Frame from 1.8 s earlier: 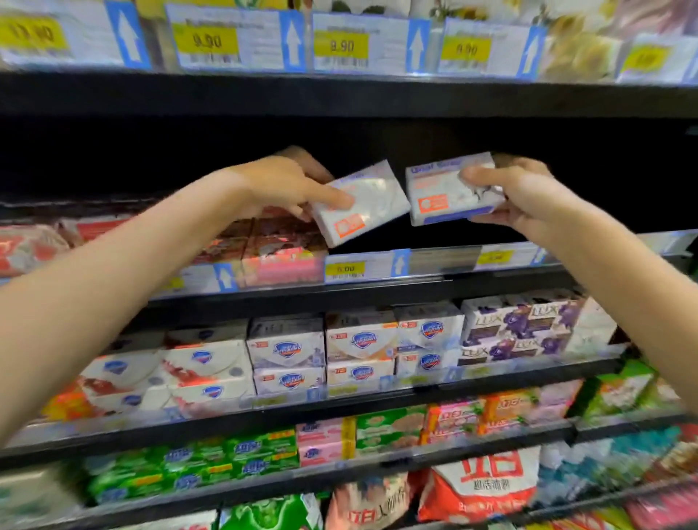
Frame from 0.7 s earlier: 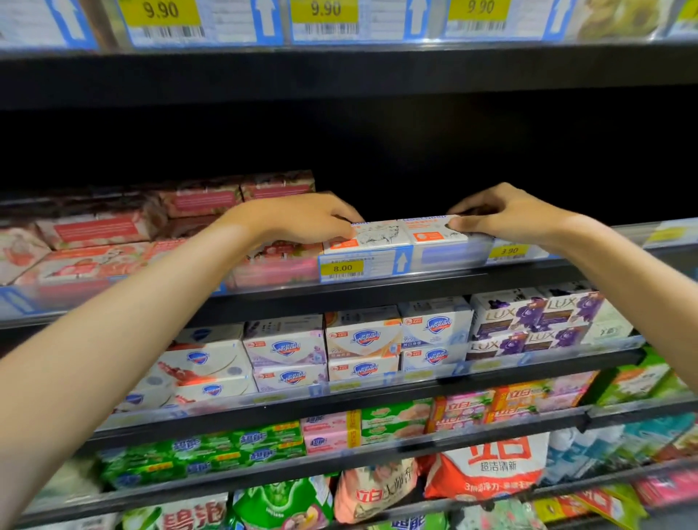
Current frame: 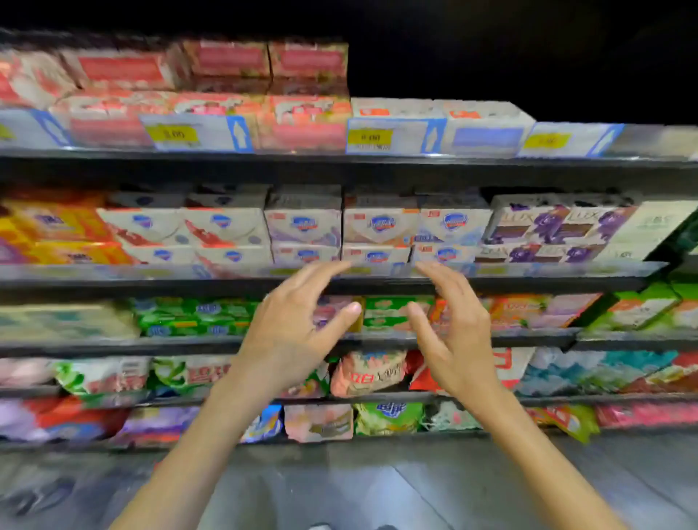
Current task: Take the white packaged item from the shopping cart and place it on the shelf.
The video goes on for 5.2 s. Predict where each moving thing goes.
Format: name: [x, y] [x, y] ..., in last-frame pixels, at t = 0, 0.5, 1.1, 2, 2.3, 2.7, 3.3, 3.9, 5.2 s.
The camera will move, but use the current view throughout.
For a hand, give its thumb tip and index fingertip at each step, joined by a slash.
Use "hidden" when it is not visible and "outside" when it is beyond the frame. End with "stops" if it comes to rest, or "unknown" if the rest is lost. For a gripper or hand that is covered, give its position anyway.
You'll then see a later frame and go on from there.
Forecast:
left hand: [358, 304]/[356, 259] outside outside unknown
right hand: [410, 300]/[413, 264] outside/[395, 486] outside outside unknown

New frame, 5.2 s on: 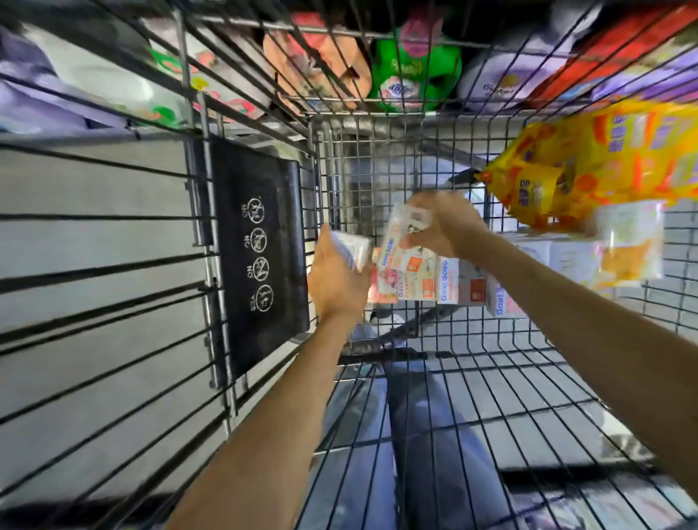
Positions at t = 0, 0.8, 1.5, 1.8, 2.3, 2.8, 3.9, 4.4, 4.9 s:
white Goat Soap box: [350, 251] [550, 459] outside outside outside outside hidden hidden hidden
white Goat Soap box: [405, 237] outside outside outside outside outside hidden hidden hidden
left hand: [374, 260]/[330, 232] [609, 507]/[554, 392] outside outside outside outside unknown
right hand: [397, 242]/[406, 200] outside outside outside outside outside unknown

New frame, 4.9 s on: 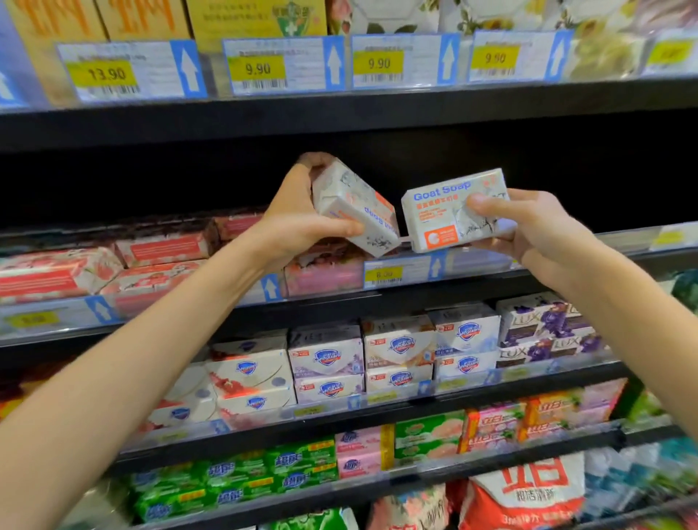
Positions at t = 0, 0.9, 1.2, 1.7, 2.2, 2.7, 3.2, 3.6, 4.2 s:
white Goat Soap box: [358, 208] [381, 236] [377, 238] [380, 214] [400, 198] [387, 215] [395, 223] [395, 231] [407, 227]
white Goat Soap box: [456, 210] [465, 208] [464, 209] [477, 190] [462, 213] [460, 215] [455, 221] [449, 227] [449, 233]
left hand: [366, 234]/[342, 166] [381, 255]/[384, 214] [400, 248]/[395, 228] [410, 211]/[401, 200] [400, 173]/[370, 175] [388, 195]/[373, 198] [387, 210]/[375, 207] [396, 224]/[391, 220] [411, 229]/[401, 212]
right hand: [461, 200]/[461, 198] [463, 199]/[471, 188] [465, 201]/[473, 189] [477, 185]/[479, 178] [457, 211]/[456, 205] [462, 215]/[455, 210] [457, 223]/[454, 216] [449, 223]/[444, 217] [434, 214]/[437, 192]

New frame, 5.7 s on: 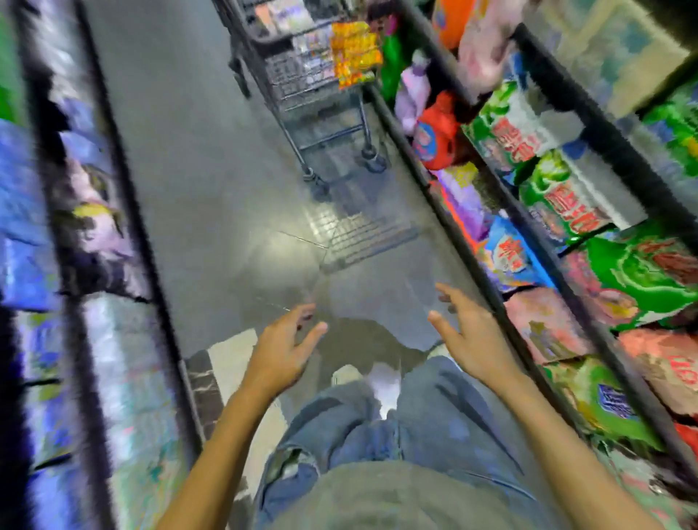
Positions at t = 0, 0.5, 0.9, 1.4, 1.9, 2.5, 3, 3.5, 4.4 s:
white Goat Soap box: hidden hidden hidden hidden [288, 10] [288, 10] [288, 10] [288, 5] outside
white Goat Soap box: hidden hidden hidden hidden [291, 10] [291, 10] [291, 10] [294, 12] outside
left hand: [328, 323]/[318, 306] [190, 261]/[189, 250] [80, 206]/[79, 206] [37, 68]/[43, 72] outside outside outside/[279, 13] [283, 6]/[285, 9] outside
right hand: [427, 313]/[434, 288] [305, 249]/[312, 231] [153, 133]/[161, 122] [104, 41]/[116, 38] outside outside [281, 3]/[310, 11] [287, 2]/[314, 16] outside

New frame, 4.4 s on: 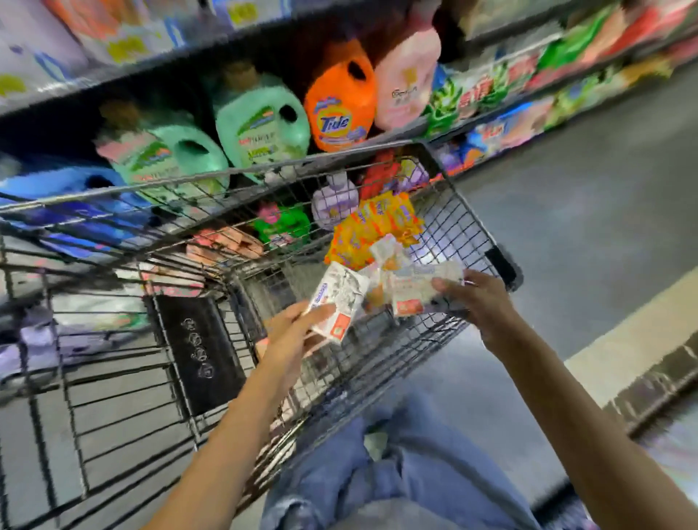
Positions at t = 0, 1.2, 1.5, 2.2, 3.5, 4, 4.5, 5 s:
white Goat Soap box: [337, 302] [661, 295] outside outside outside outside outside outside
white Goat Soap box: [425, 288] outside outside outside outside outside outside outside
left hand: [332, 309]/[333, 309] [668, 293]/[648, 297] outside outside outside outside outside outside
right hand: [431, 284]/[437, 282] outside outside outside outside outside outside outside

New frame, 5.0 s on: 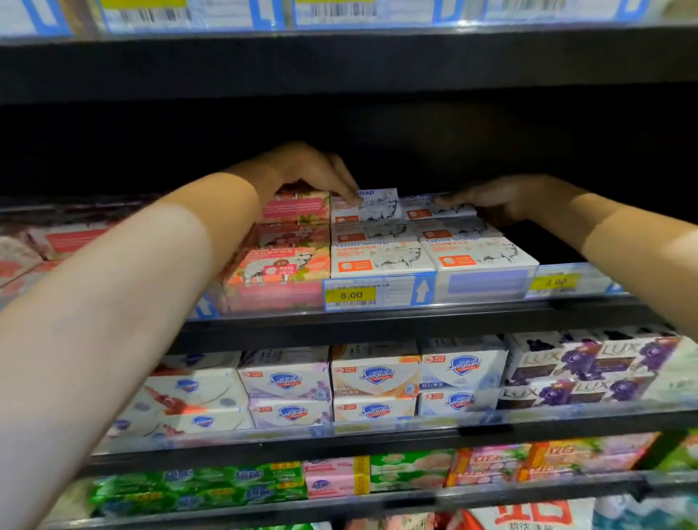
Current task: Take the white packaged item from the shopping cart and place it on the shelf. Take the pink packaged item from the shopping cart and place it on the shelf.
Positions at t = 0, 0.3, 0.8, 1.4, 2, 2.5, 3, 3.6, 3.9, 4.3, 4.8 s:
left hand: [360, 205]/[357, 201] [359, 214]/[356, 215] [377, 209]/[366, 207] [296, 353]/[275, 259] outside unknown
right hand: [434, 205]/[437, 214] [435, 209]/[439, 220] [428, 192]/[437, 188] [339, 333]/[346, 254] outside outside unknown

